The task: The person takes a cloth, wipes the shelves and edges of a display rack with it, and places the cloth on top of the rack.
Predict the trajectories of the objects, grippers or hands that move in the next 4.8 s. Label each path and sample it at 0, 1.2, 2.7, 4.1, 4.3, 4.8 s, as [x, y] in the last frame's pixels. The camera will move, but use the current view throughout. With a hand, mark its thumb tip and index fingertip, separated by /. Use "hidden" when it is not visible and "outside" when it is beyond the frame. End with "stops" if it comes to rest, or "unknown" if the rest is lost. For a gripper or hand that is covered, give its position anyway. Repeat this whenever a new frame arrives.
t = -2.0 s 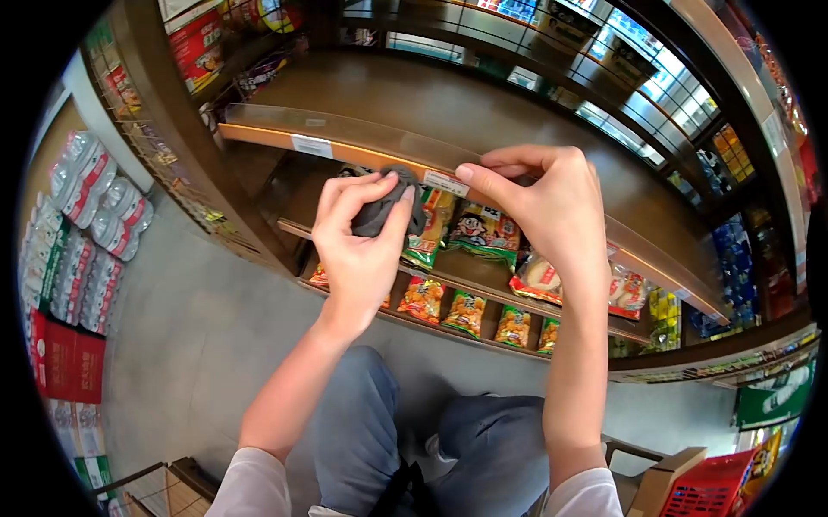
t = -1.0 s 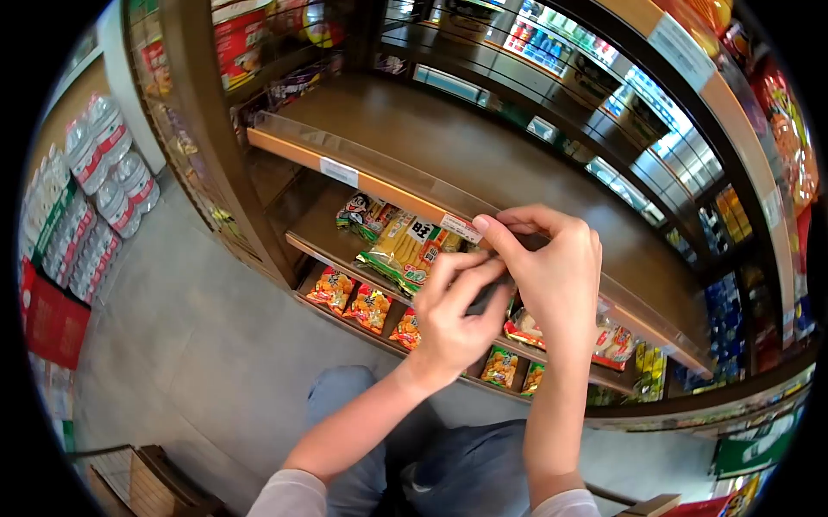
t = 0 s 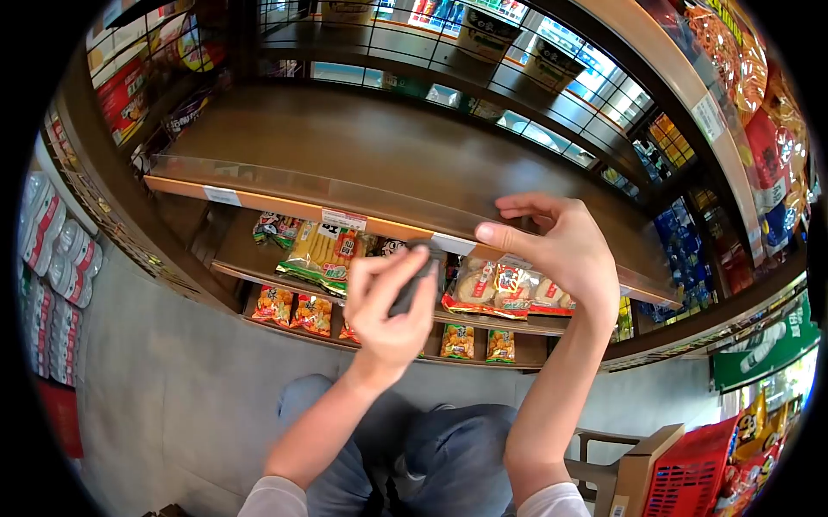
dark gray cloth: [417, 277] [477, 287] [538, 310] [618, 314] [612, 318] [626, 315]
left hand: [428, 272]/[421, 254] [488, 283]/[489, 266] [537, 288]/[534, 271] [608, 322]/[627, 297] [607, 322]/[622, 299] [606, 326]/[633, 295]
right hand: [479, 233]/[504, 208] [471, 238]/[508, 209] [637, 282]/[639, 274] [644, 305]/[636, 284] [641, 303]/[634, 282] [674, 326]/[681, 297]

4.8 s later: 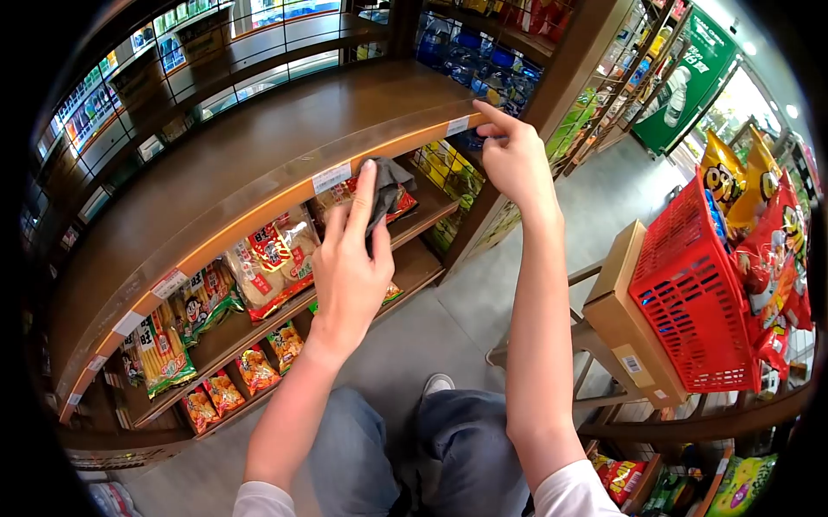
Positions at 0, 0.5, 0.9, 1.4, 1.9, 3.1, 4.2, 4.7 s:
dark gray cloth: [386, 191] [432, 176] [468, 151] [480, 137] [294, 393] hidden hidden hidden
left hand: [375, 222]/[366, 164] [416, 212]/[419, 151] [462, 187]/[456, 132] [493, 159]/[497, 117] [295, 410]/[277, 359] unknown
right hand: [495, 141]/[479, 103] [480, 148]/[464, 112] [509, 118]/[462, 114] [497, 113]/[467, 119] [476, 112]/[471, 96] unknown

